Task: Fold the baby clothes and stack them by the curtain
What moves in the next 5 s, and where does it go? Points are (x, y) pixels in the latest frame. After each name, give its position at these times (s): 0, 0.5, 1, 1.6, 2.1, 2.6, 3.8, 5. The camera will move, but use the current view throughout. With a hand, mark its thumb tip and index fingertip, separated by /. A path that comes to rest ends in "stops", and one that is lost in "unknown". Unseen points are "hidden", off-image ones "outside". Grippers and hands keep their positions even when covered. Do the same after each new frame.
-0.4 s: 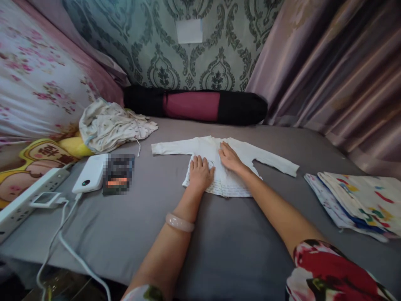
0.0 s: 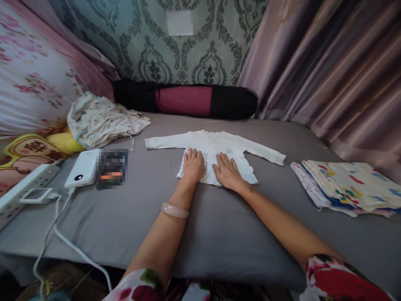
left hand: (202, 159)/(201, 153) (214, 164)/(213, 157) (220, 171)/(215, 159) (216, 167)/(215, 158) (210, 162)/(205, 153) (207, 161)/(199, 153) (222, 164)/(220, 159) (244, 151)/(239, 138)
right hand: (215, 165)/(217, 155) (219, 165)/(218, 155) (223, 167)/(221, 157) (221, 168)/(219, 157) (226, 164)/(225, 154) (224, 166)/(224, 156) (291, 156)/(289, 152) (272, 125)/(275, 124)

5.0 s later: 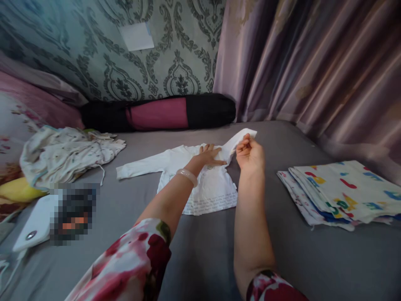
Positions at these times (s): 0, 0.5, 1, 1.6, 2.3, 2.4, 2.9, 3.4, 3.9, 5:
right hand: (247, 136)/(249, 136) (212, 140)/(213, 140) (191, 154)/(190, 150) (203, 155)/(198, 151) (201, 155)/(210, 148) (201, 155)/(210, 148) (206, 153)/(214, 146) (222, 161)/(220, 154) (224, 166)/(219, 165) (198, 152)/(202, 146)

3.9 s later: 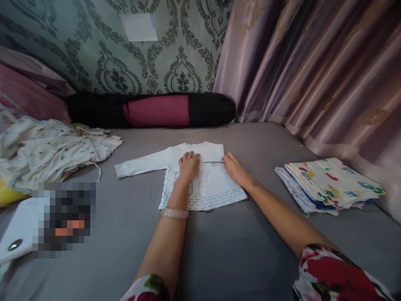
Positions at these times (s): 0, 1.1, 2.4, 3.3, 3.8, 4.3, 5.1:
left hand: (198, 161)/(201, 156) (198, 161)/(188, 153) (180, 171)/(181, 166) (187, 175)/(189, 170) (186, 173)/(189, 166) (187, 173)/(187, 165) (187, 175)/(184, 167)
right hand: (228, 163)/(222, 162) (201, 150)/(204, 144) (185, 153)/(188, 145) (174, 151)/(176, 146) (121, 170)/(124, 168) (132, 157)/(132, 160) (207, 148)/(206, 149)

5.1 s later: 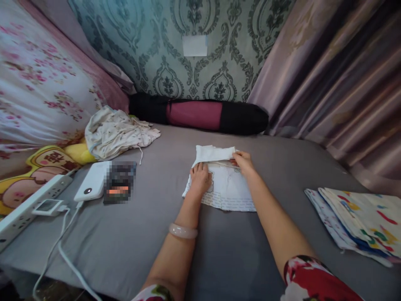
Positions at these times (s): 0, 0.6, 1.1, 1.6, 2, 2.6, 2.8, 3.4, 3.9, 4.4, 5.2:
left hand: (210, 174)/(207, 166) (210, 174)/(209, 166) (210, 173)/(210, 165) (206, 170)/(208, 165) (203, 169)/(206, 167) (196, 166)/(199, 163) (194, 166)/(197, 162) (206, 170)/(208, 162) (212, 172)/(208, 163) (214, 175)/(209, 165) (208, 190)/(205, 176)
right hand: (232, 154)/(231, 154) (236, 160)/(238, 156) (214, 161)/(215, 153) (211, 158)/(212, 152) (206, 159)/(207, 153) (198, 155)/(198, 147) (195, 156)/(195, 150) (212, 157)/(212, 149) (220, 164)/(221, 155) (225, 188)/(226, 176) (238, 197)/(235, 183)

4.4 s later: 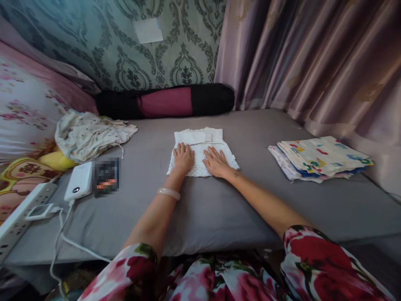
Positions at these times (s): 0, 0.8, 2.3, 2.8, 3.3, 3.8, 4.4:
white long-sleeved baby shirt: (200, 153) (200, 153) (201, 153) (201, 153) (201, 153) (201, 148) (201, 139)
left hand: (194, 152)/(188, 145) (190, 165)/(186, 154) (173, 164)/(168, 168) (169, 166)/(173, 162) (173, 170)/(176, 164) (178, 158)/(182, 155) (180, 131)/(182, 131)
right hand: (204, 160)/(204, 151) (215, 164)/(212, 154) (235, 161)/(236, 159) (237, 158)/(231, 153) (237, 165)/(227, 160) (231, 153)/(225, 152) (222, 130)/(219, 127)

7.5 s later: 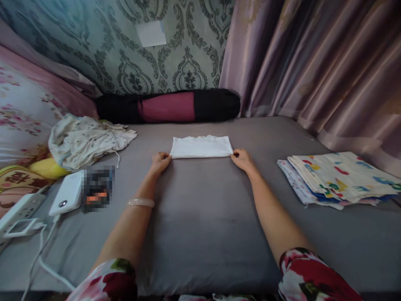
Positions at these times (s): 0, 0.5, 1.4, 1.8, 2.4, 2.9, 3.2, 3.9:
right hand: (232, 156)/(231, 155) (231, 151)/(232, 155) (218, 142)/(216, 141) (202, 146)/(200, 140) (202, 146)/(200, 140) (204, 145)/(204, 139) (209, 144)/(213, 139) (218, 144)/(224, 138)

